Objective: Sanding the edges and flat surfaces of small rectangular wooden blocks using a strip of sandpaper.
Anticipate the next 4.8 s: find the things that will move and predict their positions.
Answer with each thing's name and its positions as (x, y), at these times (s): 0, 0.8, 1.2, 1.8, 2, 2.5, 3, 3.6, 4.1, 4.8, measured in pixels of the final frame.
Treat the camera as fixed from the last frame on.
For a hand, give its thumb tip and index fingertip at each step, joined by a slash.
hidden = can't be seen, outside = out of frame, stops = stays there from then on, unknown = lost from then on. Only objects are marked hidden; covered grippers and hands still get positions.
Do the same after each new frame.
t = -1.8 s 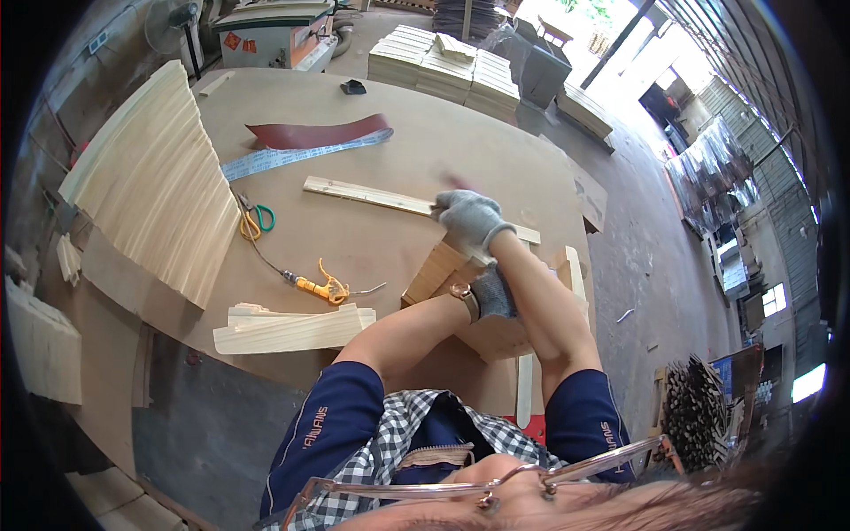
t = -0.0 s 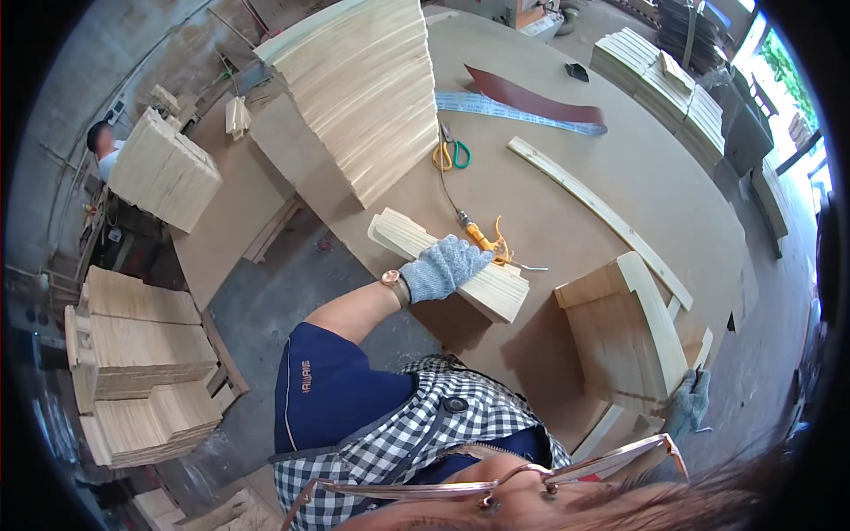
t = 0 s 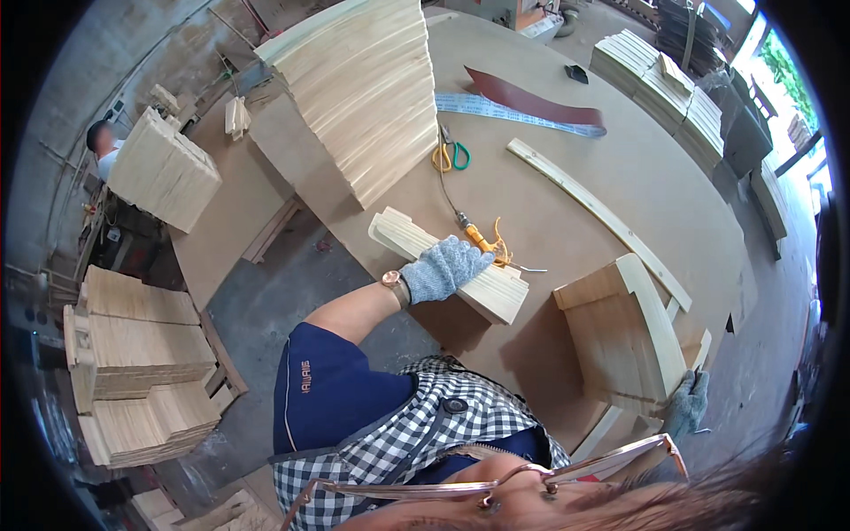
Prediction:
red sandpaper strip with blue backing: hidden (696, 367) (665, 415) (687, 356) (705, 393) (612, 220) (753, 320) (681, 383) (682, 389) (684, 392)
notched pale wooden block: (657, 320) (657, 320) (638, 321) (636, 322) (638, 321) (635, 315) (645, 314) (622, 305) (428, 250) (444, 259)
left hand: (458, 277)/(487, 250) (530, 321)/(570, 266) (663, 366)/(671, 346) (635, 392)/(667, 353) (638, 388)/(670, 351) (654, 373)/(668, 359) (643, 384)/(672, 355) (636, 350)/(660, 346) (442, 279)/(453, 253) (463, 299)/(487, 251)
right hand: (690, 374)/(696, 372) (696, 372)/(696, 376) (681, 407)/(679, 411) (678, 371)/(680, 370) (682, 379)/(686, 376) (610, 222)/(611, 222) (720, 332)/(721, 330) (677, 385)/(677, 386) (679, 391)/(684, 384) (678, 396)/(687, 389)

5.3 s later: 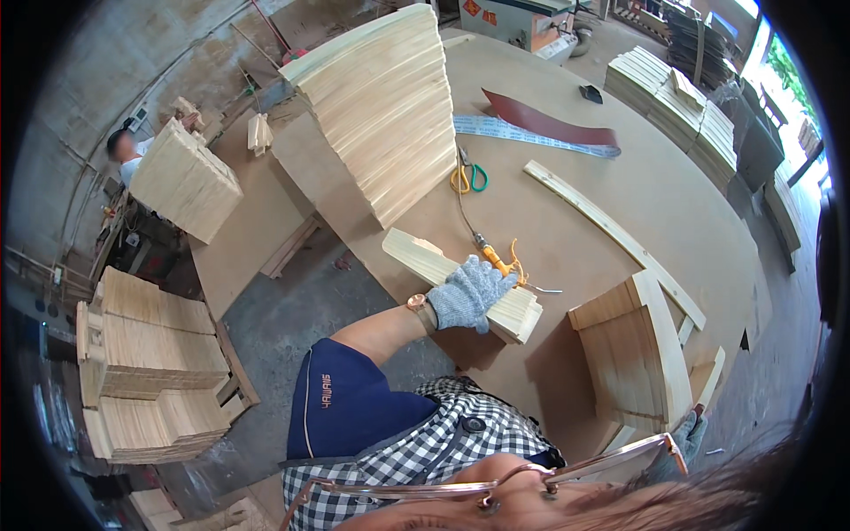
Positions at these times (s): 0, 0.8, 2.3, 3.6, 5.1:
red sandpaper strip with blue backing: (696, 413) (696, 415) (713, 271) (673, 430) (718, 403)
notched pale wooden block: (668, 341) (666, 343) (654, 325) (665, 349) (668, 340)
left hand: (483, 324)/(509, 277) (682, 389)/(676, 384) (657, 405)/(679, 380) (657, 401)/(679, 387) (657, 412)/(678, 372)
right hand: (691, 417)/(699, 410) (683, 426)/(686, 426) (668, 272)/(666, 271) (681, 433)/(686, 434) (688, 369)/(690, 369)

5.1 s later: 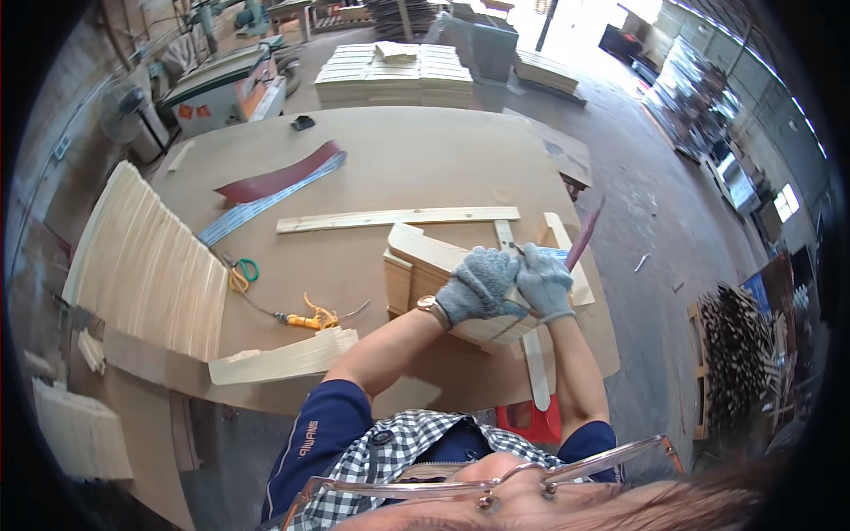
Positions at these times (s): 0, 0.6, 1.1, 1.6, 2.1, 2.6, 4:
red sandpaper strip with blue backing: (575, 250) (386, 192) (499, 184) (588, 272) (579, 270) (534, 282) (409, 217)
notched pale wooden block: (462, 264) (473, 266) (458, 261) (272, 350) (269, 364) stops
notched pale wooden block: hidden hidden hidden (456, 262) (456, 262) (452, 275) (472, 283)
left hand: (525, 311)/(510, 269) (527, 299)/(511, 281) (515, 295)/(519, 258) (314, 372)/(302, 318) (411, 342)/(404, 281) (495, 317)/(499, 269) (510, 296)/(506, 277)
right hand: (519, 257)/(522, 256) (385, 215)/(387, 214) (518, 229)/(519, 217) (533, 275)/(537, 265) (531, 275)/(532, 270) (525, 287)/(533, 289) (390, 264)/(384, 260)

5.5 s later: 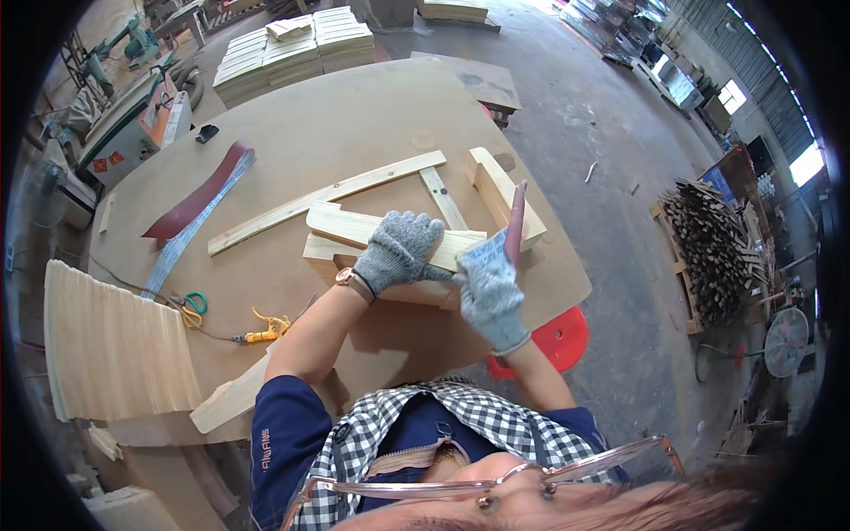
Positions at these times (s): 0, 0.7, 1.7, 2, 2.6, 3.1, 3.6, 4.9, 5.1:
red sandpaper strip with blue backing: (506, 239) (544, 202) (531, 134) (464, 198) (487, 209) (497, 204) (464, 181) (513, 248) (496, 218)
notched pale wooden block: (396, 238) (393, 240) (340, 245) (217, 390) (235, 392) stops
left hand: (450, 278)/(432, 231) (457, 267)/(434, 237) (424, 263)/(401, 225) (286, 375)/(241, 347) (404, 285)/(390, 214) (440, 275)/(428, 226) (440, 253)/(433, 219) (435, 261)/(424, 222) (441, 272)/(426, 221)
right hand: (464, 274)/(470, 245) (494, 250)/(494, 246) (502, 168)/(498, 154) (476, 231)/(474, 219) (499, 233)/(505, 232) (485, 228)/(482, 206) (455, 210)/(440, 185) (514, 240)/(519, 232) (479, 242)/(485, 224)

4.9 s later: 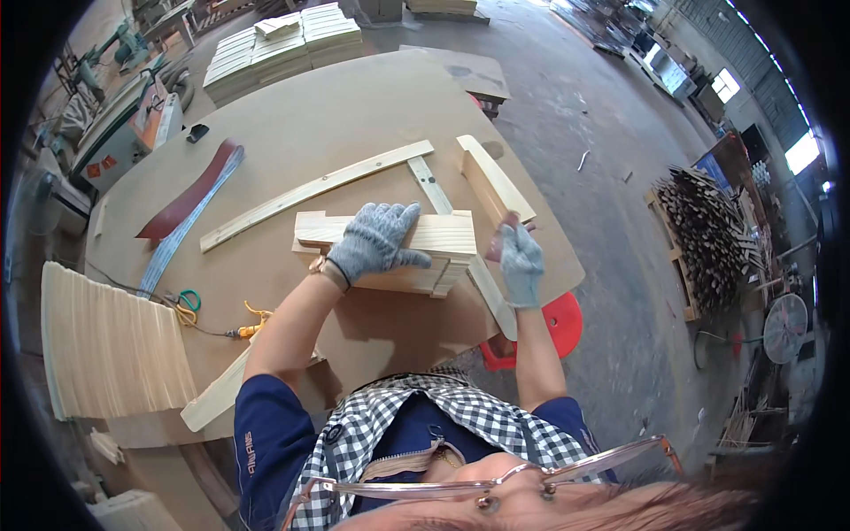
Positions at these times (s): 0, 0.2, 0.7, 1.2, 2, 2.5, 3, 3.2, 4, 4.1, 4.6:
red sandpaper strip with blue backing: (502, 236) (483, 206) (485, 191) (277, 222) (483, 183) (454, 181) (492, 243) (487, 206) (469, 173) (373, 182) (266, 232)
notched pale wooden block: (385, 234) (382, 235) (380, 230) (403, 234) (226, 345) (224, 386) stops
notched pale wooden block: hidden hidden hidden hidden (380, 224) (380, 224) (382, 237) (379, 244) (378, 235) (378, 235) (395, 237)
left hand: (422, 251)/(409, 212) (428, 262)/(412, 211) (433, 252)/(414, 211) (427, 232)/(422, 225) (273, 348)/(239, 302) (301, 357)/(255, 300) (421, 267)/(414, 216) (424, 271)/(415, 223) (435, 255)/(428, 217) (432, 255)/(421, 223) (439, 248)/(433, 221)
right hand: (502, 228)/(508, 220) (466, 230)/(472, 212) (461, 204)/(459, 195) (309, 247)/(299, 241) (463, 210)/(464, 196) (457, 213)/(458, 195) (466, 260)/(468, 242) (467, 220)/(465, 208) (435, 198)/(434, 183) (365, 206)/(359, 198) (319, 263)/(300, 248)

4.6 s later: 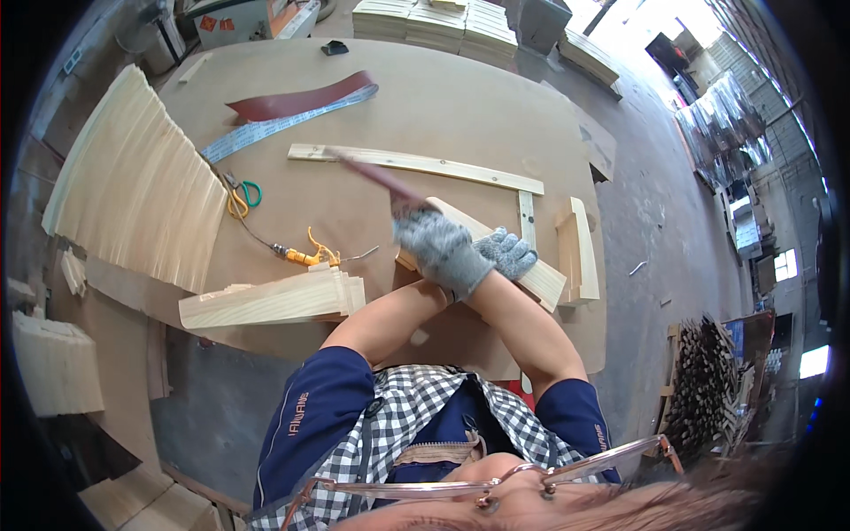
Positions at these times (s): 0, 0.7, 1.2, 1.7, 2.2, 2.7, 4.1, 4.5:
red sandpaper strip with blue backing: (385, 181) (583, 298) (562, 273) (570, 226) (375, 214) (593, 235) (547, 274) (547, 295)
notched pale wooden block: (489, 251) (477, 243) (473, 248) (467, 240) (484, 256) (472, 235) (256, 301) (256, 301)
left hand: (518, 280)/(528, 256) (506, 270)/(500, 246) (499, 293)/(501, 249) (512, 286)/(503, 255) (505, 274)/(506, 261) (497, 269)/(521, 244) (494, 296)/(505, 248) (499, 296)/(509, 251)
right hand: (417, 236)/(408, 212) (570, 294)/(575, 284) (523, 305)/(531, 290) (539, 229)/(539, 216) (404, 238)/(398, 232) (586, 274)/(592, 265) (530, 288)/(541, 275) (519, 329)/(531, 309)

